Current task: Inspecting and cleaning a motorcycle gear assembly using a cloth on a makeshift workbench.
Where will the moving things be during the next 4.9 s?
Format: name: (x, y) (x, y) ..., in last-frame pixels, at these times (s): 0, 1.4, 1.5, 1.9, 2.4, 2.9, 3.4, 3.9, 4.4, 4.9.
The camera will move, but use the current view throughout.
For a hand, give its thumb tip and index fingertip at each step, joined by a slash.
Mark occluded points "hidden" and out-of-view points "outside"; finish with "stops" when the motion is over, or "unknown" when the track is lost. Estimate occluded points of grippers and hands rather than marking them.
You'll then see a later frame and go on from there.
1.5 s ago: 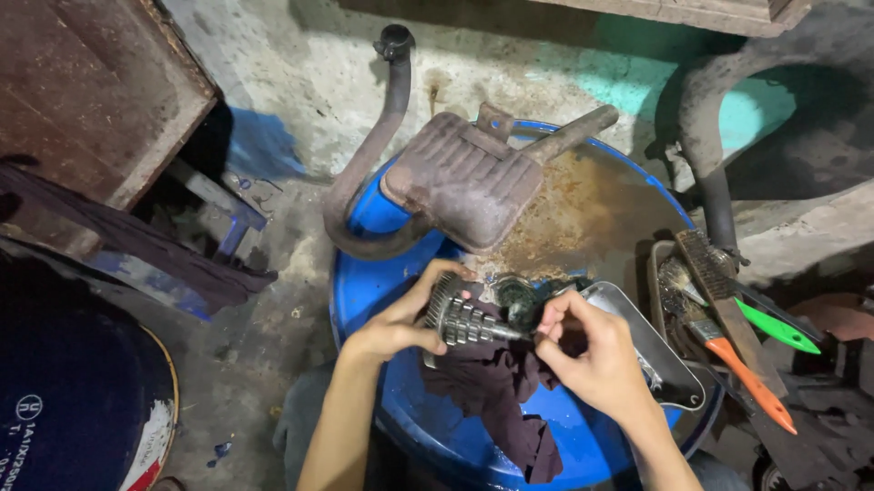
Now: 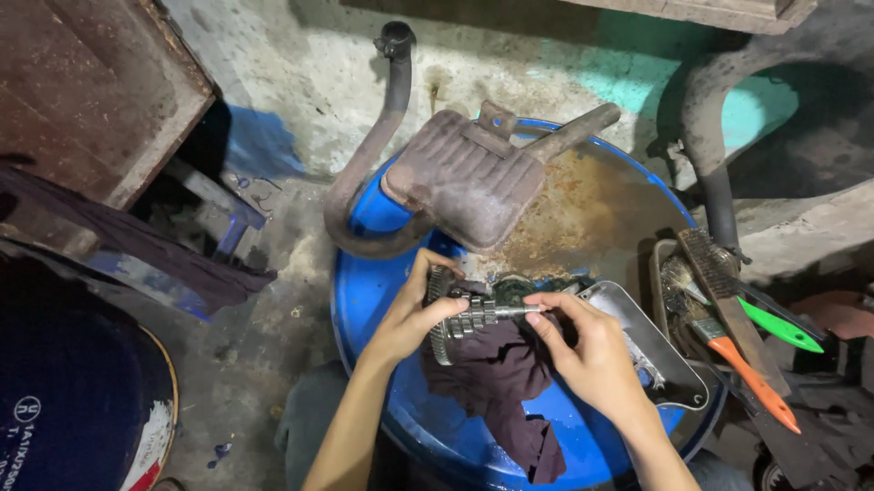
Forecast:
left hand: (464, 302)/(454, 276) (472, 311)/(461, 279) (472, 313)/(463, 279) (471, 316)/(462, 281) stops
right hand: (532, 318)/(527, 303) (514, 334)/(534, 336) (516, 333)/(540, 339) (517, 335)/(533, 336) (517, 337)/(517, 321) (518, 336)/(518, 320) (508, 351)/(509, 311) (515, 343)/(525, 321) (519, 328)/(524, 314) (516, 339)/(523, 334)

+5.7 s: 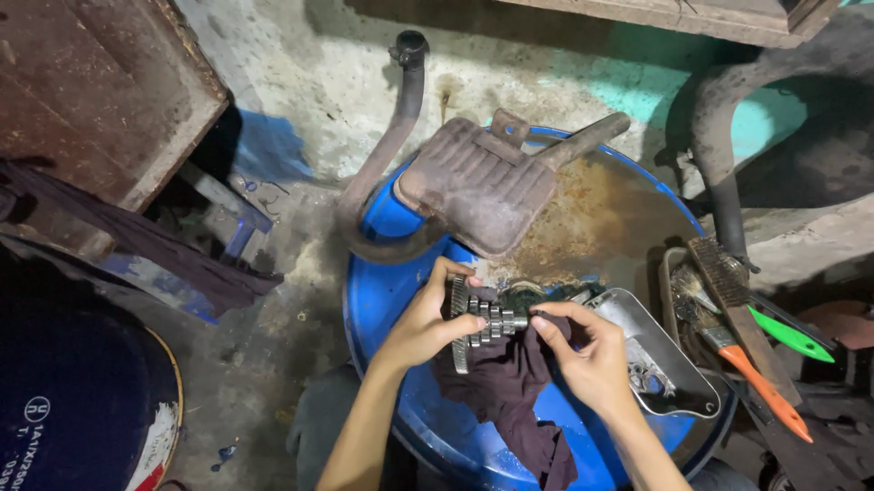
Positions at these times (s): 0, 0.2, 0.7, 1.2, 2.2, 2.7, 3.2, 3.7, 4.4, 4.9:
left hand: (481, 319)/(471, 285) (478, 320)/(468, 287) (490, 313)/(476, 284) (493, 312)/(479, 282) (500, 314)/(484, 285) (495, 305)/(487, 288) (494, 305)/(486, 287) (495, 307)/(484, 287) stops
right hand: (536, 320)/(533, 312) (557, 312)/(556, 301) (504, 346)/(503, 326) (538, 326)/(532, 309) (506, 332)/(511, 315) (503, 338)/(499, 323) (501, 346)/(506, 342) (503, 347)/(526, 363) (506, 340)/(533, 350) (508, 333)/(535, 336)

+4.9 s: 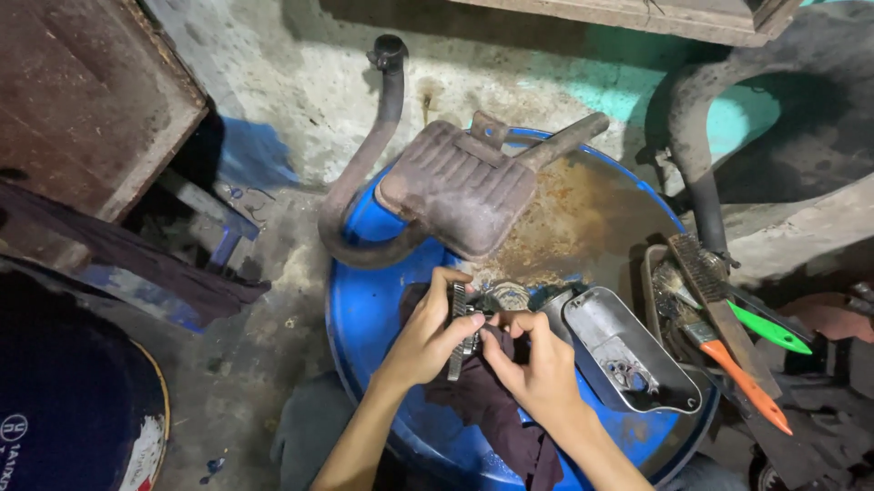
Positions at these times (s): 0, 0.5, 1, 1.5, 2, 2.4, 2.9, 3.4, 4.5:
left hand: (477, 314)/(467, 292) (486, 320)/(473, 290) (499, 331)/(489, 295) (482, 325)/(474, 296) (471, 327)/(466, 294) (466, 327)/(463, 291) (472, 388)/(456, 270) (469, 392)/(471, 289) (472, 391)/(474, 299)
right hand: (488, 336)/(514, 337) (488, 344)/(488, 328) (498, 357)/(504, 345) (497, 350)/(504, 340) (522, 350)/(525, 342) (510, 358)/(526, 347) (500, 339)/(500, 331) (502, 346)/(502, 323) (504, 355)/(505, 337)

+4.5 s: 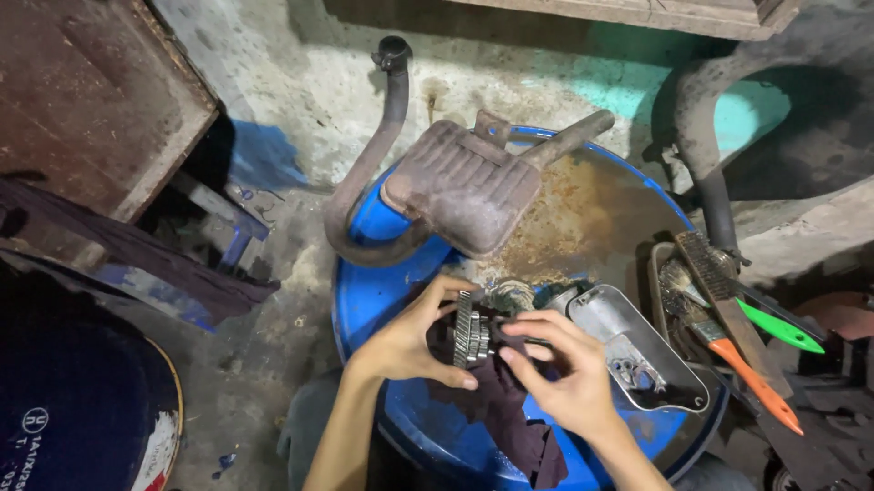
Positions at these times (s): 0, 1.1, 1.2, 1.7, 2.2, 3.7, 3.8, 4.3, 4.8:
left hand: (474, 385)/(477, 294) (480, 386)/(485, 292) (479, 386)/(484, 292) (481, 386)/(486, 293) (483, 384)/(490, 295) (482, 380)/(488, 294) (483, 379)/(488, 294) (478, 381)/(484, 293) (474, 402)/(491, 309)
right hand: (506, 349)/(507, 332) (488, 345)/(489, 323) (491, 346)/(489, 336) (485, 362)/(484, 348) (487, 359)/(508, 364) (495, 365)/(504, 364) (494, 362)/(503, 363) (511, 343)/(538, 349) (494, 346)/(508, 351)

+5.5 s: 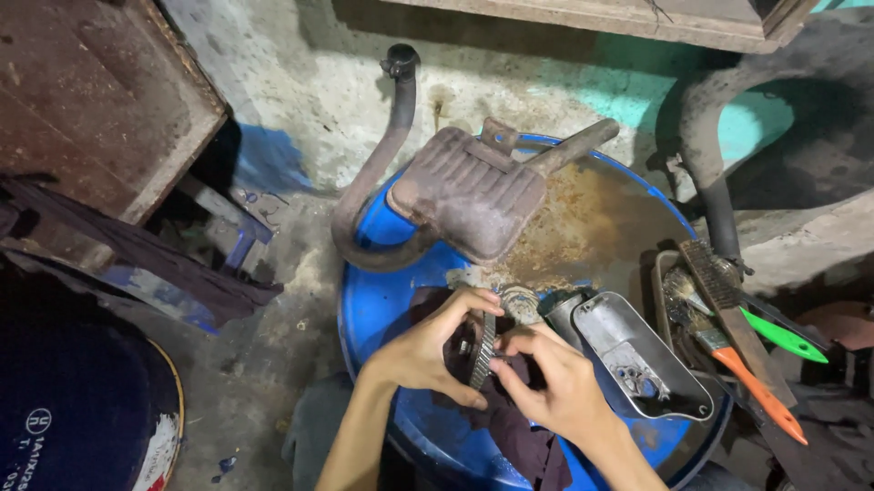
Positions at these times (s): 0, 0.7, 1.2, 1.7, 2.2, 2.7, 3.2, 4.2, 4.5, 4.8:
left hand: (484, 406)/(499, 311) (482, 396)/(493, 307) (483, 399)/(495, 310) (486, 395)/(497, 307) (488, 400)/(502, 309) (490, 399)/(505, 311) (489, 393)/(500, 302) (482, 373)/(479, 285) (465, 397)/(478, 306) (461, 401)/(471, 309)
right hand: (493, 364)/(508, 357) (501, 359)/(501, 351) (501, 358)/(502, 355) (502, 350)/(507, 351) (505, 341)/(515, 341) (513, 361)/(523, 365) (521, 342)/(539, 342) (497, 367)/(501, 332) (514, 369)/(507, 342) (499, 352)/(506, 340)

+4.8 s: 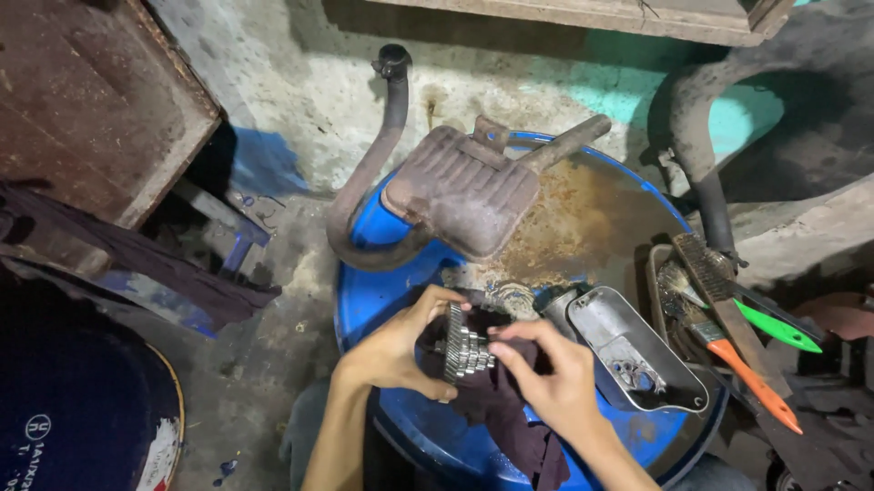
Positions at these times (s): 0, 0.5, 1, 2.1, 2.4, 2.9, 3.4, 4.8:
right hand: (493, 348)/(501, 336) (475, 373)/(479, 361) (477, 376)/(479, 361) (478, 373)/(480, 358) (483, 377)/(483, 358) (465, 357)/(487, 359) (469, 354)/(482, 355) (475, 345)/(476, 339)

